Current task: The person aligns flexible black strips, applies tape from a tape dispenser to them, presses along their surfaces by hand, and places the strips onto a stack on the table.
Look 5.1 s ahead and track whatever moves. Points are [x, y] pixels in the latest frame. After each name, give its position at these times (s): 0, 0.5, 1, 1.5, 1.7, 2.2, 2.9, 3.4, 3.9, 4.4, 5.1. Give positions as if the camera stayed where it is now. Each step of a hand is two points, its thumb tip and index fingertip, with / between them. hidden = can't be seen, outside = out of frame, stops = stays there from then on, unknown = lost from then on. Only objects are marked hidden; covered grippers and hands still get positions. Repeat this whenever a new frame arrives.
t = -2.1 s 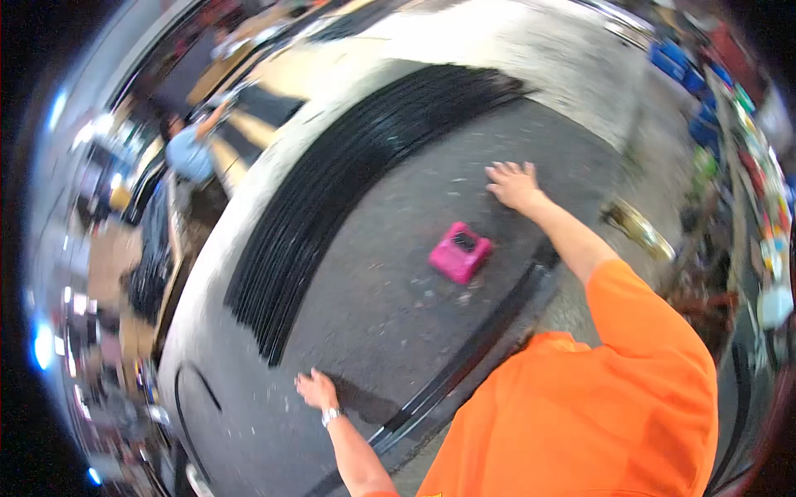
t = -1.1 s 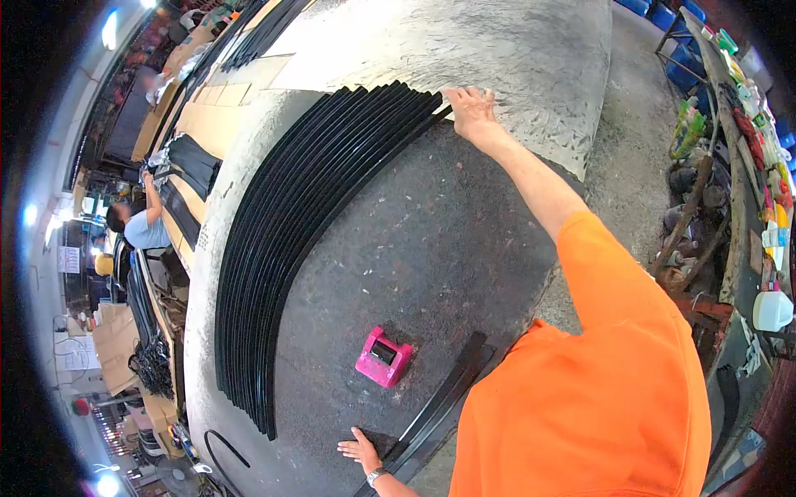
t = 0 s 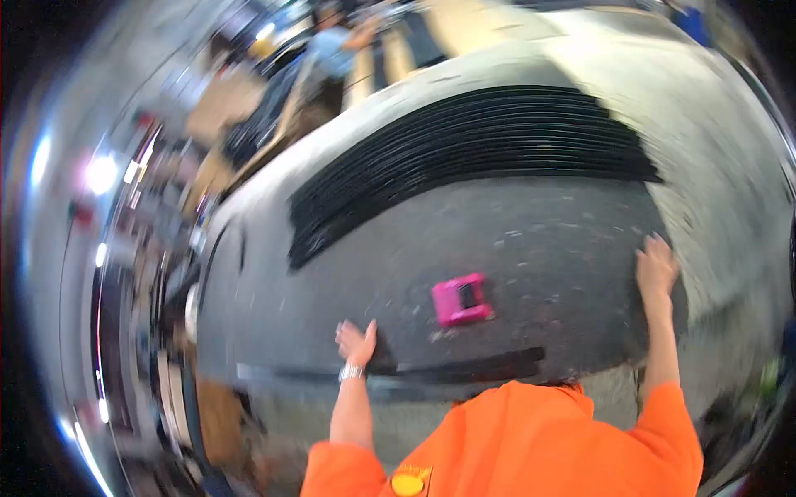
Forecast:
left hand: [374, 325]/[344, 323] [374, 323]/[343, 325] [372, 323]/[345, 321] [351, 334]/[360, 317] [351, 336]/[358, 317] [353, 336]/[359, 317] [350, 336]/[360, 316] [348, 338]/[360, 317] [351, 335]/[360, 315] [362, 334]/[352, 317] [357, 334]/[357, 316]
right hand: [640, 253]/[650, 238] [673, 254]/[681, 245] [666, 281]/[669, 269] [651, 312]/[653, 296] [658, 301]/[661, 294] [648, 301]/[648, 282] [633, 323]/[642, 306] [677, 318]/[668, 309] [659, 310]/[661, 303] [662, 290]/[636, 281] [638, 324]/[654, 303]

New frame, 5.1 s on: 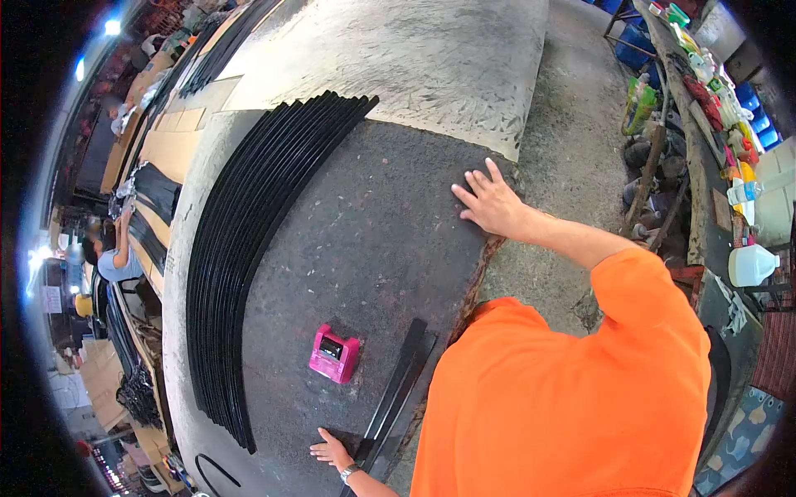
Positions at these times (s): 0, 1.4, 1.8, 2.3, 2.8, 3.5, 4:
long flat flexible black strip: [387, 395] [387, 395] [387, 395] [387, 395] [380, 430] [386, 421] [374, 419]
left hand: [328, 440]/[312, 430] [320, 427]/[309, 444] [320, 427]/[311, 447] [320, 427]/[312, 448] [373, 462]/[351, 460] [372, 467]/[362, 466] [357, 465]/[347, 458]
right hand: [464, 214]/[457, 186] [445, 196]/[452, 189] [442, 200]/[440, 188] [419, 304]/[407, 294] [427, 358]/[395, 346] [425, 361]/[408, 356] [428, 362]/[420, 354]

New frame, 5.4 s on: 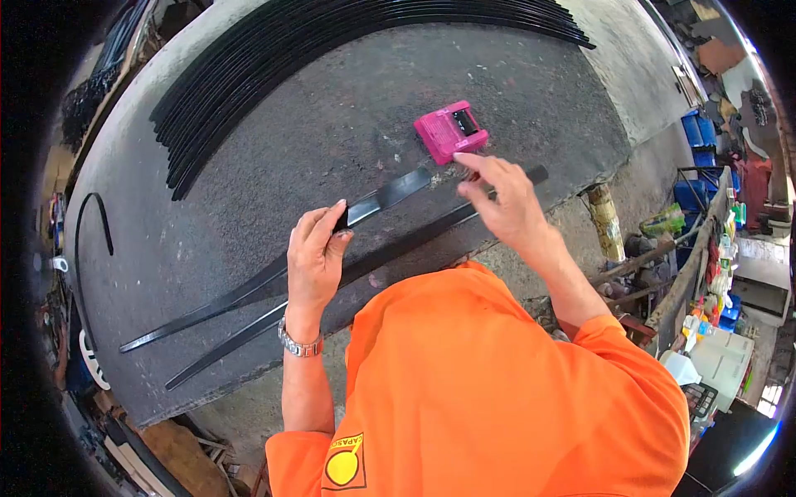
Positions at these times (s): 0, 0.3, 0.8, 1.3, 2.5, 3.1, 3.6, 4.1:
long flat flexible black strip: [276, 268] [278, 270] [290, 267] [300, 263] [309, 273] [309, 285] stops
left hand: [346, 232]/[342, 205] [347, 231]/[346, 206] [367, 236]/[356, 204] [386, 237]/[377, 202] [395, 230]/[391, 206] [384, 227]/[385, 218] [386, 228]/[386, 225] [397, 234]/[388, 223]
right hand: [462, 188]/[461, 159] [421, 210]/[422, 166] [424, 193]/[416, 172] [425, 203]/[420, 183] [432, 182]/[428, 182] [428, 193]/[427, 192] stops

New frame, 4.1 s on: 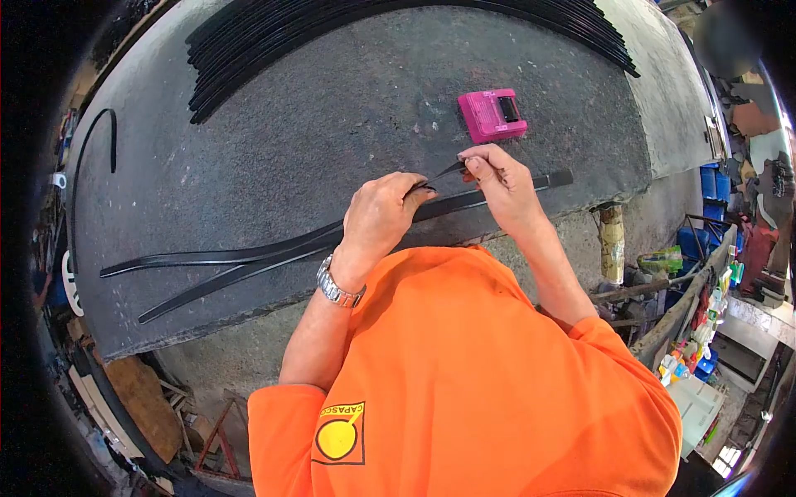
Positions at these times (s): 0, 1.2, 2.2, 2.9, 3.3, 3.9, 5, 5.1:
long flat flexible black strip: [311, 239] [299, 247] [323, 217] [317, 230] [341, 215] [349, 215] [357, 206] [355, 205]
left hand: [429, 193]/[422, 181] [424, 179]/[417, 186] [333, 220]/[335, 207] [374, 221]/[377, 204] [418, 210]/[421, 193] [477, 210]/[482, 190] [200, 247]/[185, 258] [196, 246]/[184, 258]
right hand: [470, 162]/[463, 159] [467, 168]/[458, 159] [536, 168]/[528, 167] [567, 167]/[561, 162] [593, 174]/[591, 168] [549, 183]/[547, 170] [595, 176]/[599, 166] [595, 176]/[598, 166]

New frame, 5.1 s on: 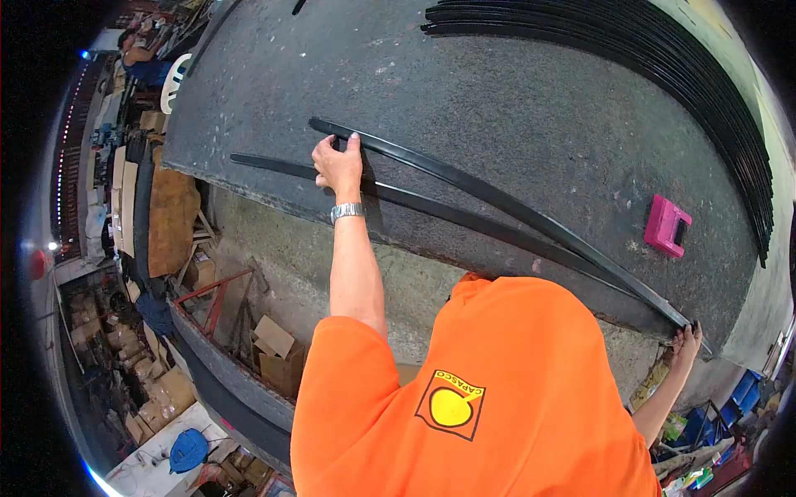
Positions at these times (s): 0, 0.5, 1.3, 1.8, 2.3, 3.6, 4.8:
long flat flexible black strip: [526, 214] [528, 215] [533, 218] [583, 247] [571, 155] stops
left hand: [354, 137]/[331, 138] [345, 131]/[325, 128] [343, 131]/[328, 126] [345, 146]/[343, 131] [565, 268]/[563, 251] [597, 390]/[598, 380] [522, 384]/[523, 372]
right hand: [690, 323]/[696, 317] [688, 323]/[694, 317] [688, 318]/[694, 312] [688, 312]/[700, 312] [659, 387]/[648, 386] outside [607, 433]/[619, 427]

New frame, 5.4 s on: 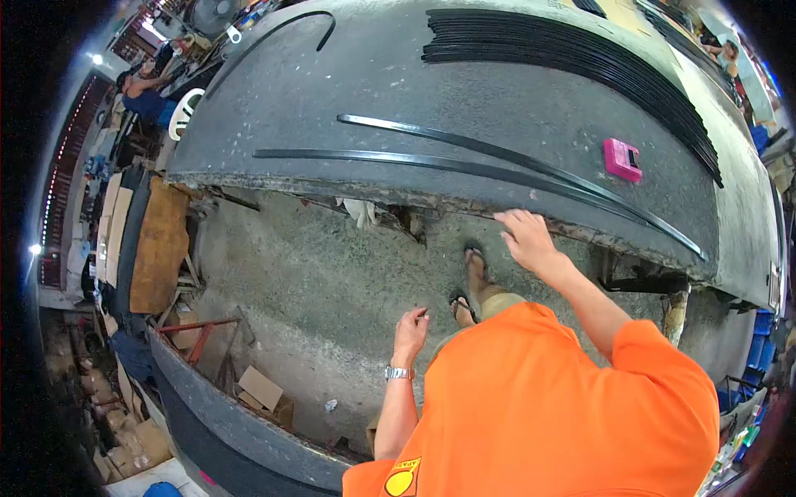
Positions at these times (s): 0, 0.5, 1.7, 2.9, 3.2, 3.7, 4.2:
long flat flexible black strip: [529, 163] [498, 147] [443, 125] [438, 120] [449, 125] [469, 137] [473, 141]
left hand: [426, 317]/[423, 310] [372, 273]/[370, 270] [342, 123]/[342, 115] [342, 122]/[341, 115] [346, 122]/[341, 115] [354, 120]/[344, 116] [356, 120]/[343, 117]
right hand: [505, 234]/[498, 217] [397, 133]/[387, 123] [383, 125]/[369, 119] [364, 119]/[353, 114] [392, 124]/[380, 110] [447, 147]/[445, 120] [448, 150]/[446, 121]

